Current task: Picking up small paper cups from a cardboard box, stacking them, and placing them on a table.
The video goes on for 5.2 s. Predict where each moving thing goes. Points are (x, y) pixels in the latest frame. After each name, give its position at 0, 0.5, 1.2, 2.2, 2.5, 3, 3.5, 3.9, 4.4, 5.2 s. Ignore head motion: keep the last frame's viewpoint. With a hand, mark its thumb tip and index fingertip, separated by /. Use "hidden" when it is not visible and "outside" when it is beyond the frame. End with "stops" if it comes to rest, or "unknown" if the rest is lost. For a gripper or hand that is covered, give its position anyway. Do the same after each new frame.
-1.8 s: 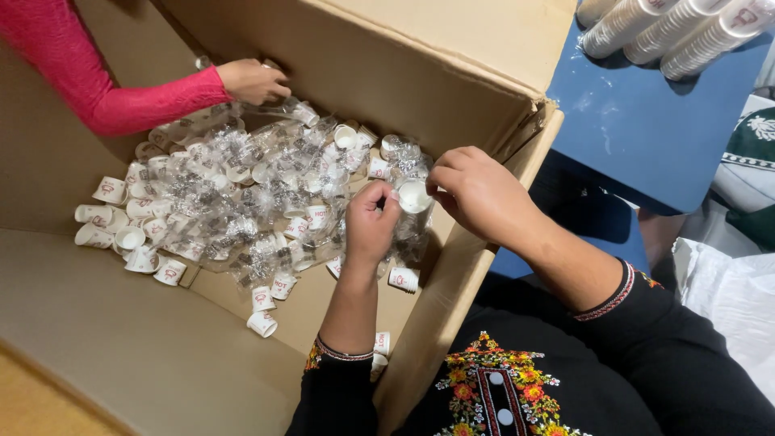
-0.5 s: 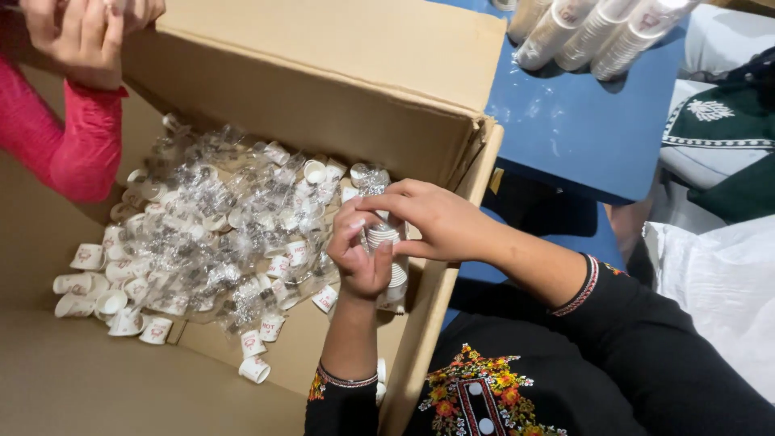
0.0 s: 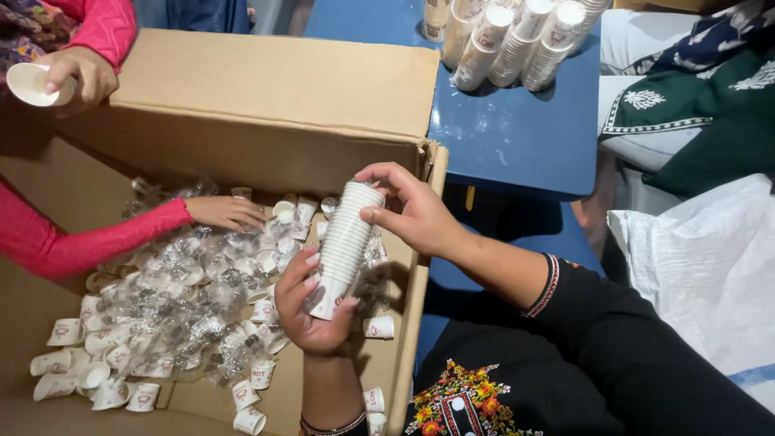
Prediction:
tall stack of paper cups in plastic sleeve: (344, 248) (324, 255) (335, 277) (525, 103) (514, 69) (515, 47) (481, 77) stops
short stack of white paper cups: hidden hidden hidden hidden hidden hidden hidden (331, 259) (348, 271) (347, 260)
left hand: (357, 308)/(308, 279) (308, 286)/(277, 275) (357, 305)/(295, 262) (404, 274)/(402, 263) (404, 272)/(402, 261) (401, 265)/(398, 247) (333, 224)/(332, 221) (331, 267)/(311, 267) (352, 283)/(340, 281) (383, 281)/(381, 274)
right hand: (363, 215)/(358, 180) (365, 260)/(332, 209) (366, 281)/(333, 248) (507, 134)/(528, 94) (486, 109)/(511, 88) (495, 87)/(532, 51) (432, 175)/(442, 149) (350, 280)/(319, 241) (355, 304)/(330, 261) (351, 281)/(340, 250)

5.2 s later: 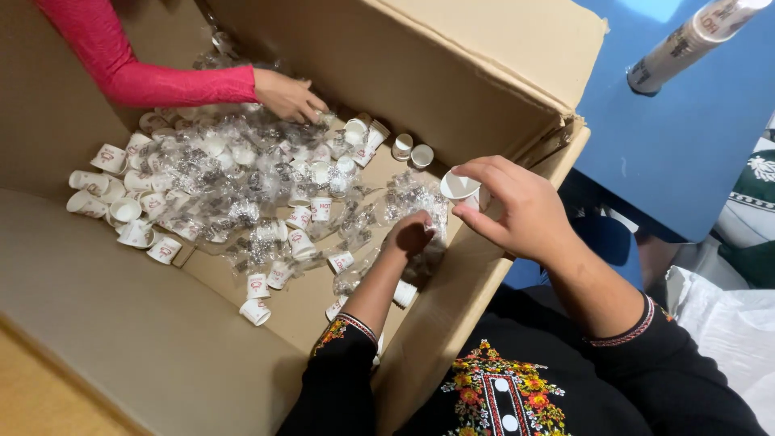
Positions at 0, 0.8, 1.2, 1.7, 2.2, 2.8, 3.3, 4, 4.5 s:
short stack of white paper cups: (461, 188) (467, 186) (469, 188) (467, 176) (476, 173) (477, 169) (476, 167) (503, 147) (474, 184)
small white paper cup: hidden (384, 148) (451, 186) hidden hidden hidden hidden hidden hidden
small white paper cup: (402, 147) (402, 147) (402, 147) hidden hidden (433, 177) hidden hidden hidden
left hand: (428, 231)/(429, 223) (376, 157)/(357, 145) (443, 181)/(441, 173) (443, 147)/(430, 123) (408, 170)/(410, 160) (429, 183)/(423, 163) (428, 156)/(420, 139) (416, 175)/(410, 163) (451, 194)/(455, 171)
right hand: (456, 210)/(458, 174) (458, 208)/(474, 138) (460, 209)/(457, 162) (462, 202)/(482, 162) (468, 196)/(486, 160) (473, 192)/(490, 164) (473, 194)/(484, 165) (490, 178)/(519, 114) (460, 215)/(470, 155)

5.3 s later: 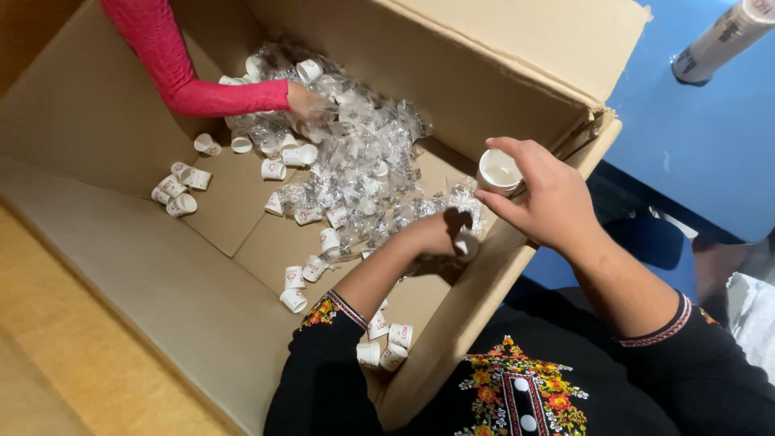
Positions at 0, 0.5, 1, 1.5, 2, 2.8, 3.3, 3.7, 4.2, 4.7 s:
short stack of white paper cups: (499, 173) (500, 171) (499, 172) (481, 186) (484, 185) (483, 183) (480, 182) (477, 182) (481, 178) (490, 166)
small white paper cup: (465, 245) (441, 188) (442, 198) hidden hidden hidden hidden hidden hidden hidden
left hand: (463, 255)/(470, 230) (446, 206)/(442, 170) (459, 211)/(444, 179) (450, 200)/(446, 161) (381, 192)/(353, 183) (386, 227)/(382, 200) (419, 213)/(422, 203) (469, 222)/(477, 212) (468, 198)/(461, 175) (414, 183)/(384, 173)
right hand: (478, 196)/(492, 145) (480, 190)/(494, 138) (479, 194)/(499, 138) (472, 225)/(479, 155) (476, 219)/(483, 148) (474, 218)/(483, 145) (471, 216)/(480, 145) (468, 220)/(474, 147) (468, 214)/(483, 142) (478, 197)/(487, 131)

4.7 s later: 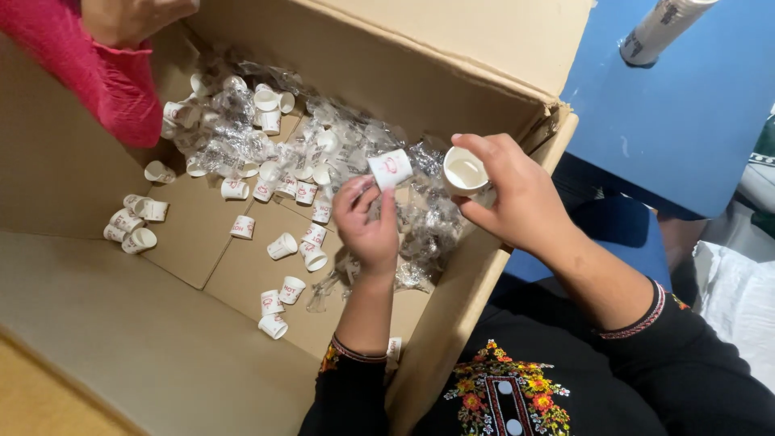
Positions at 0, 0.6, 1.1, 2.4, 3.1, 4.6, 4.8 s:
short stack of white paper cups: (466, 172) (439, 183) (439, 176) (442, 214) (439, 181) (455, 176) (464, 171)
left hand: (390, 192)/(359, 184) (372, 183)/(378, 174) (332, 224)/(320, 212) (451, 232)/(420, 189) (384, 212)/(384, 208) (422, 195)/(430, 163) (424, 190)/(433, 160)
right hand: (457, 203)/(460, 137) (455, 220)/(431, 168) (452, 212)/(439, 156) (457, 232)/(417, 166) (451, 214)/(440, 159) (447, 219)/(465, 134) (450, 211)/(464, 136)

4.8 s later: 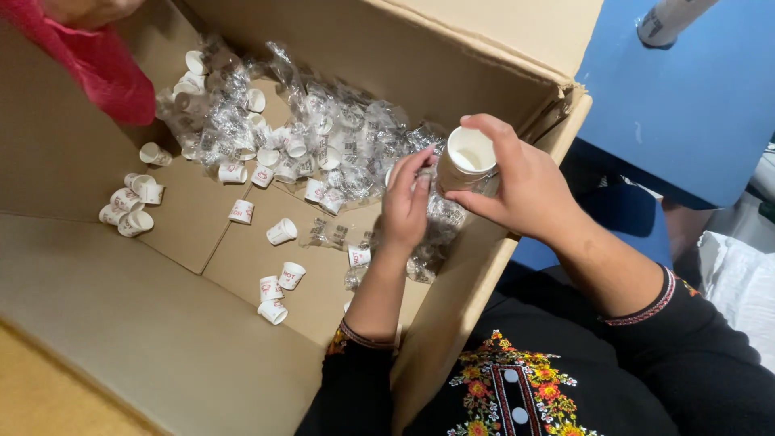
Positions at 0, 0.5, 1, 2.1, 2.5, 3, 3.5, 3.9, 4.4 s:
short stack of white paper cups: (466, 159) (461, 164) (463, 167) (460, 177) (436, 189) (411, 201) (412, 210) (412, 210) (415, 205)
small white paper cup: (403, 175) (406, 178) (413, 169) (429, 155) (403, 170) (399, 195) hidden hidden hidden
small white paper cup: hidden hidden hidden hidden hidden hidden (352, 261) (366, 251) (371, 209)
left hand: (423, 179)/(432, 148) (409, 192)/(403, 162) (404, 173)/(381, 146) (426, 166)/(424, 146) (404, 171)/(401, 147) (390, 205)/(369, 160) (336, 199)/(322, 191) (371, 256)/(369, 251) (371, 204)/(366, 179)
right hand: (451, 200)/(467, 122) (450, 200)/(465, 123) (450, 203)/(463, 129) (459, 212)/(455, 115) (449, 224)/(433, 130) (441, 216)/(390, 165) (437, 227)/(401, 185) (436, 230)/(400, 183) (437, 234)/(395, 173)

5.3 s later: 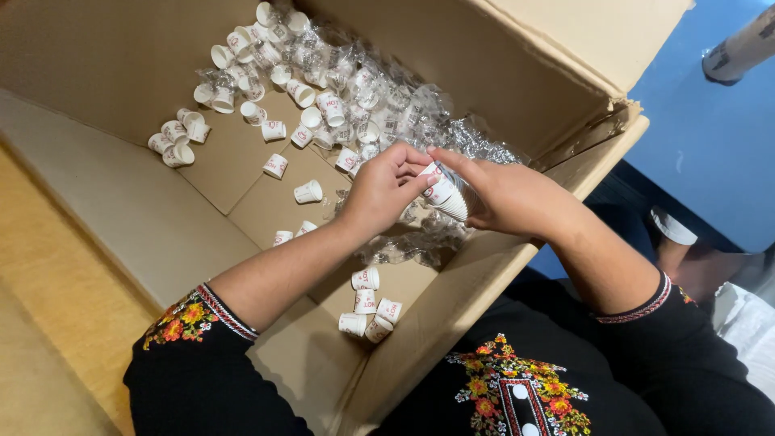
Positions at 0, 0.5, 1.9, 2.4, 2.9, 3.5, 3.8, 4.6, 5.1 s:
short stack of white paper cups: (448, 197) (444, 193) (445, 188) (473, 137) (464, 166) (457, 176) (455, 181) stops
small white paper cup: (364, 279) (364, 279) (352, 285) (431, 88) (429, 166) (411, 153) (436, 161) hidden hidden
left hand: (433, 177)/(428, 166) (411, 185)/(409, 175) (341, 275)/(351, 263) (424, 105)/(401, 105) (421, 142)/(402, 138) (411, 144)/(387, 133) (445, 157)/(424, 130) (445, 159)/(431, 129) (420, 217)/(415, 199)
right hand: (469, 220)/(434, 150) (462, 217)/(440, 162) (462, 214)/(439, 154) (470, 174)/(478, 105) (471, 200)/(465, 132) (477, 205)/(457, 146) (474, 205)/(452, 150) (468, 209)/(457, 143) (475, 208)/(451, 155)

